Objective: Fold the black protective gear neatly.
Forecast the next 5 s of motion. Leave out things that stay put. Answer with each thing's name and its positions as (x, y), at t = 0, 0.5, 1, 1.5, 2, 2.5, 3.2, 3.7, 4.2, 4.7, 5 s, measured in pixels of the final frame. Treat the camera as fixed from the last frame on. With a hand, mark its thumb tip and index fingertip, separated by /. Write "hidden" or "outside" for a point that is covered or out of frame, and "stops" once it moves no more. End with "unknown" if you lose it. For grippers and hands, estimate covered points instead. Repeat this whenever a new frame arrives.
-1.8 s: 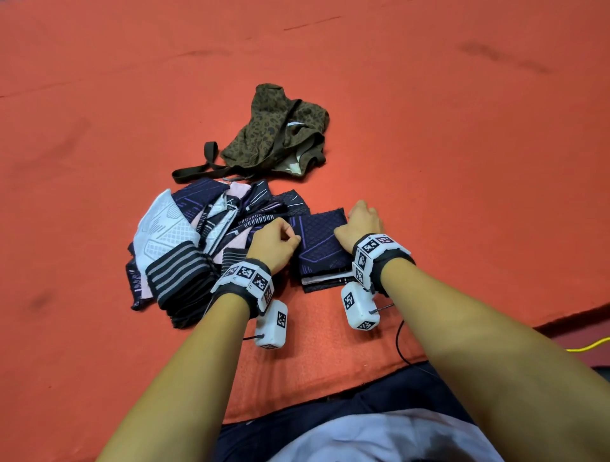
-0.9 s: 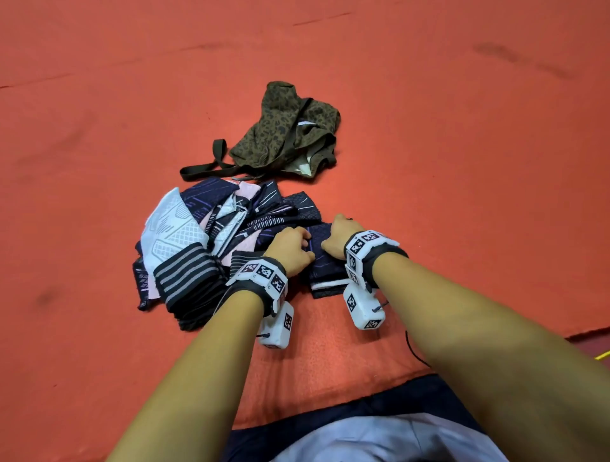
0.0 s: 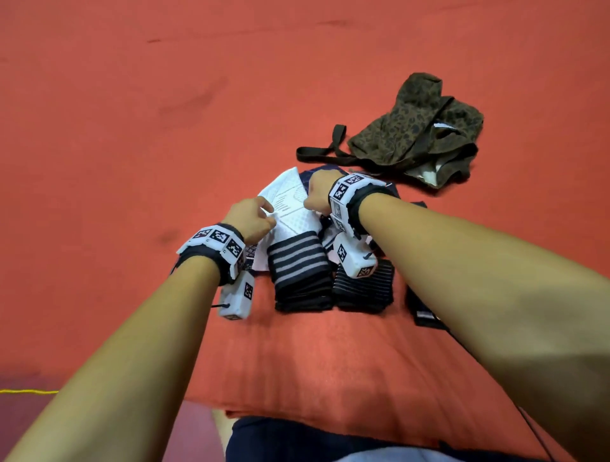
white knit knee sleeve: (290, 208) (286, 207) (386, 224) (432, 278) (432, 274) (447, 280) (486, 287) (479, 286) (489, 296) (493, 303) (495, 303)
left hand: (270, 220)/(270, 211) (267, 208)/(263, 190) (370, 225)/(364, 208) (376, 262)/(371, 240) (376, 248)/(370, 228) (419, 254)/(419, 252) (456, 280)/(451, 280) (435, 257)/(438, 255) (454, 269)/(450, 251) (453, 269)/(456, 250) (451, 275)/(465, 249)
right hand: (312, 199)/(322, 201) (316, 188)/(314, 187) (399, 187)/(391, 182) (451, 247)/(448, 250) (434, 263)/(425, 253) (425, 278)/(425, 263) (463, 263)/(469, 284) (492, 269)/(492, 274) (496, 274)/(494, 286) (508, 284)/(511, 298) (518, 288)/(514, 291)

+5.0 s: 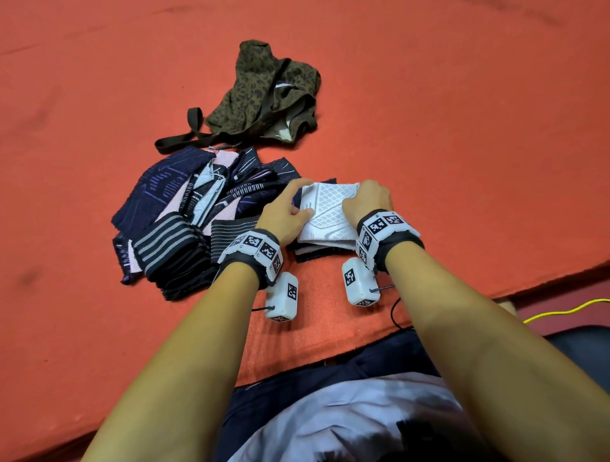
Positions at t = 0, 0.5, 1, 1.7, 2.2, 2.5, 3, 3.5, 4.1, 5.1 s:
white knit knee sleeve: (329, 213) (306, 203) (310, 207) (309, 201) (307, 181) (306, 180) (302, 185) (305, 179) (311, 178) (311, 178)
black knee sleeve with purple lines: (160, 186) (160, 186) (160, 186) (160, 186) (160, 186) (160, 186) (160, 186) (160, 186) (160, 186) (167, 169)
left hand: (309, 208)/(312, 182) (293, 213)/(289, 190) (295, 216)/(292, 189) (292, 210)/(283, 218) (291, 194)/(287, 205) (293, 192)/(280, 199) (292, 206)/(289, 177) (299, 196)/(286, 176) (253, 183)/(256, 175) (158, 198)/(164, 193)
right hand: (361, 200)/(358, 204) (335, 187)/(322, 171) (336, 202)/(338, 192) (327, 202)/(333, 212) (334, 190)/(336, 192) (334, 188)/(342, 178) (312, 192)/(309, 167) (300, 194)/(307, 164) (274, 171)/(284, 152) (189, 178)/(182, 171)

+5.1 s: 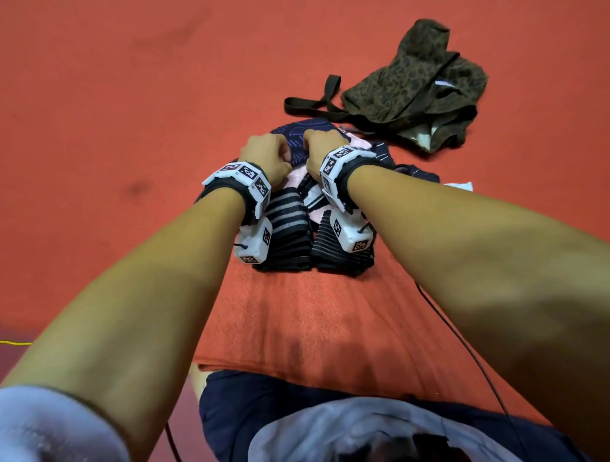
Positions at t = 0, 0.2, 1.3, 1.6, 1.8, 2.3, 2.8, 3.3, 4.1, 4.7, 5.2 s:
black knee sleeve with purple lines: (298, 138) (302, 136) (396, 229) (391, 254) (388, 254) (384, 255) (389, 250) (408, 262) (445, 294) (427, 299) (410, 295)
left hand: (280, 166)/(287, 163) (284, 159)/(294, 157) (378, 250)/(389, 243) (369, 254)/(379, 253) (370, 268)/(370, 274) (379, 278)/(373, 287) (380, 271)/(366, 274) (389, 287)/(385, 266) (417, 298)/(418, 301) (413, 282)/(421, 283) (391, 266)/(394, 255)
right hand: (317, 157)/(311, 145) (316, 160)/(312, 147) (399, 262)/(410, 270) (407, 282)/(422, 292) (401, 290)/(418, 300) (398, 291)/(400, 300) (402, 284)/(416, 264) (428, 296)/(433, 280) (471, 316)/(483, 310) (435, 315)/(436, 300) (430, 294)/(431, 279)

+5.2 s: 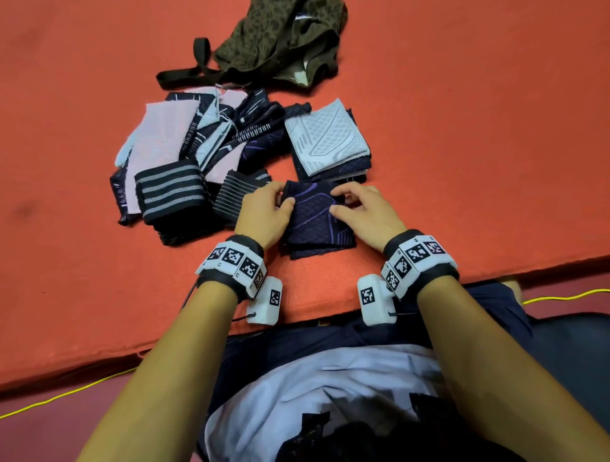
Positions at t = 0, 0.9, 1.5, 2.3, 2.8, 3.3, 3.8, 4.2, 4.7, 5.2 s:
black knee sleeve with purple lines: (317, 218) (318, 221) (321, 222) (323, 222) (323, 220) (327, 220) (326, 220) (327, 209) (324, 130) (325, 131)
left hand: (290, 196)/(292, 186) (300, 208)/(307, 196) (301, 221)/(307, 200) (312, 214)/(306, 193) (311, 214)/(303, 193) (321, 217)/(311, 198) (319, 222)/(307, 192) (316, 205)/(305, 185) (300, 144)/(276, 132) (310, 155)/(305, 125)
right hand: (330, 209)/(328, 196) (325, 200)/(340, 197) (330, 193)/(346, 191) (337, 249)/(334, 187) (340, 232)/(341, 221) (348, 226)/(355, 215) (334, 219)/(331, 205) (338, 199)/(316, 184) (342, 131)/(335, 104) (346, 132)/(330, 113)

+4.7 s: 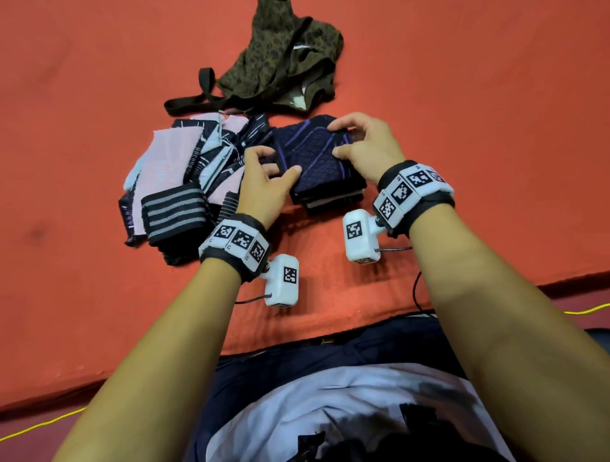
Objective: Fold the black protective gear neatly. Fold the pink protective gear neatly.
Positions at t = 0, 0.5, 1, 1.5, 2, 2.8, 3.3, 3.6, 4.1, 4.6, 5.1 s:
pink knit knee sleeve: (165, 168) (165, 168) (165, 168) (165, 168) (163, 153) (237, 141) (286, 188) (304, 230) (296, 242) stops
left hand: (297, 167)/(275, 156) (308, 176)/(303, 148) (273, 154)/(273, 143) (162, 173)/(159, 165) (192, 184)/(169, 172) (243, 158)/(248, 151) (283, 205)/(274, 203) (295, 215)/(291, 214) (280, 216)/(277, 218) (276, 215)/(269, 217) (269, 197)/(270, 199)
right hand: (336, 153)/(329, 129) (342, 154)/(326, 136) (296, 134)/(295, 130) (187, 157)/(185, 152) (189, 168)/(183, 163) (255, 146)/(264, 145) (289, 204)/(300, 212) (327, 236)/(329, 242) (311, 233)/(302, 230) (323, 220)/(309, 215) (307, 239)/(302, 230)

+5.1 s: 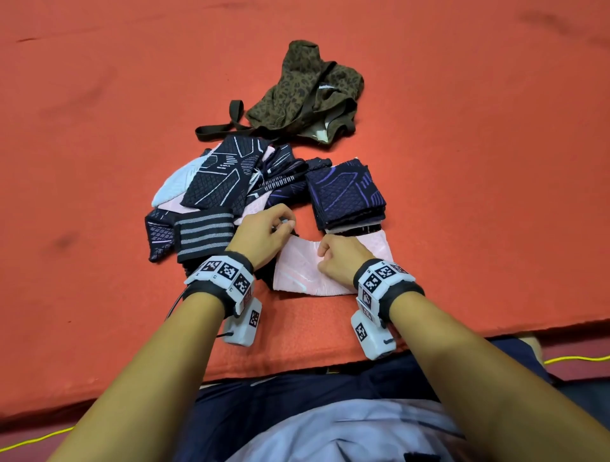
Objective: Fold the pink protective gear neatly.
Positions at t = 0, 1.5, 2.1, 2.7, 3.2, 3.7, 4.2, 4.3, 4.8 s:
pink knit knee sleeve: (315, 266) (357, 261) (357, 262) (365, 265) (376, 242) (350, 183) (338, 188) (337, 188) (345, 185)
left hand: (293, 222)/(293, 223) (336, 258)/(331, 247) (339, 261)/(335, 248) (346, 268)/(345, 253) (360, 243)/(363, 231) (337, 198)/(332, 174) (329, 207)/(319, 182) (325, 207)/(319, 182) (275, 234)/(287, 220)
right hand: (324, 264)/(320, 255) (381, 250)/(384, 255) (382, 250)/(385, 255) (386, 255)/(393, 249) (406, 232)/(410, 214) (385, 178)/(379, 157) (359, 199)/(352, 188) (359, 196)/(351, 183) (304, 234)/(299, 238)

